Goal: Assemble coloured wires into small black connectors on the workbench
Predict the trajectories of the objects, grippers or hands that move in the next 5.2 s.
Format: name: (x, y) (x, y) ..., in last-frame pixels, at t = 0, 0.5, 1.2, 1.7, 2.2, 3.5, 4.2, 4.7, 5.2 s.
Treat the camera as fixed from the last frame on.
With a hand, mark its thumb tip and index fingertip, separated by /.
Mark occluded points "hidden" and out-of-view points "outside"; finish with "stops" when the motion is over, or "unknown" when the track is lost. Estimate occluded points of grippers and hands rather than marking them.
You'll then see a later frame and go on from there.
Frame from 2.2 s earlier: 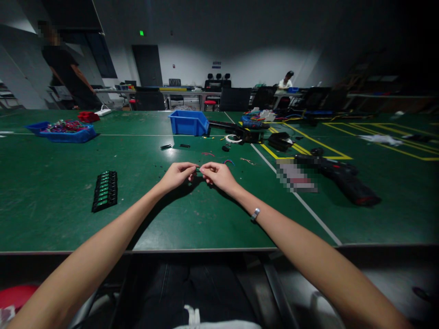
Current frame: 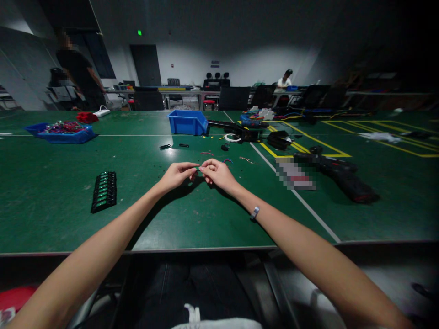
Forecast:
small green circuit board: (198, 169) (199, 169) (197, 169) (198, 171) (199, 174) (197, 176) stops
left hand: (197, 170)/(201, 169) (198, 171)/(202, 169) (197, 169)/(202, 172) (197, 171)/(202, 172) (198, 172)/(202, 173) (197, 173)/(198, 175) (193, 173)/(194, 172) (193, 183)/(195, 181) (194, 183)/(193, 182)
right hand: (200, 168)/(202, 168) (199, 166)/(200, 168) (198, 168)/(199, 173) (198, 169)/(199, 173) (206, 161)/(207, 168) (200, 178)/(196, 176) (199, 180)/(197, 178) stops

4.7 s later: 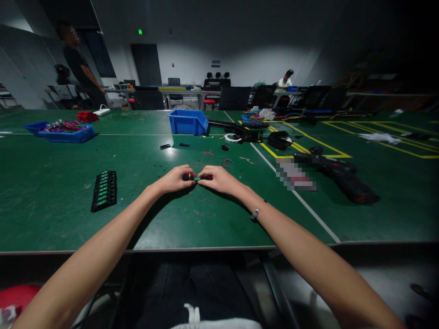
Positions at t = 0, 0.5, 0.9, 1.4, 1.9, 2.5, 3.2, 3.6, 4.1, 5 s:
left hand: (194, 183)/(195, 181) (194, 183)/(194, 181) (194, 183)/(195, 181) (196, 183)/(196, 181) (197, 182)/(195, 181) (198, 178)/(199, 172) (199, 178)/(197, 176) (199, 180)/(197, 176) (199, 181)/(195, 179) (200, 176)/(196, 173)

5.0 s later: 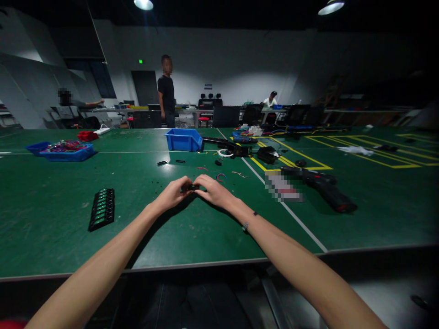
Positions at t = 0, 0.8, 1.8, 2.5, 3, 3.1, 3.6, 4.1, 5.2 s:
left hand: (195, 192)/(191, 189) (191, 188)/(189, 186) (193, 188)/(194, 184) (192, 183)/(193, 184) (191, 182)/(193, 183) (191, 181)/(193, 183) (191, 181)/(192, 182) (191, 181)/(191, 182) (193, 185)/(197, 180)
right hand: (196, 192)/(193, 188) (195, 188)/(193, 179) (196, 182)/(193, 183) (196, 182)/(192, 182) (197, 181)/(192, 181) (197, 182)/(192, 181) (196, 181)/(193, 180) (197, 181)/(195, 180) (197, 181)/(197, 184)

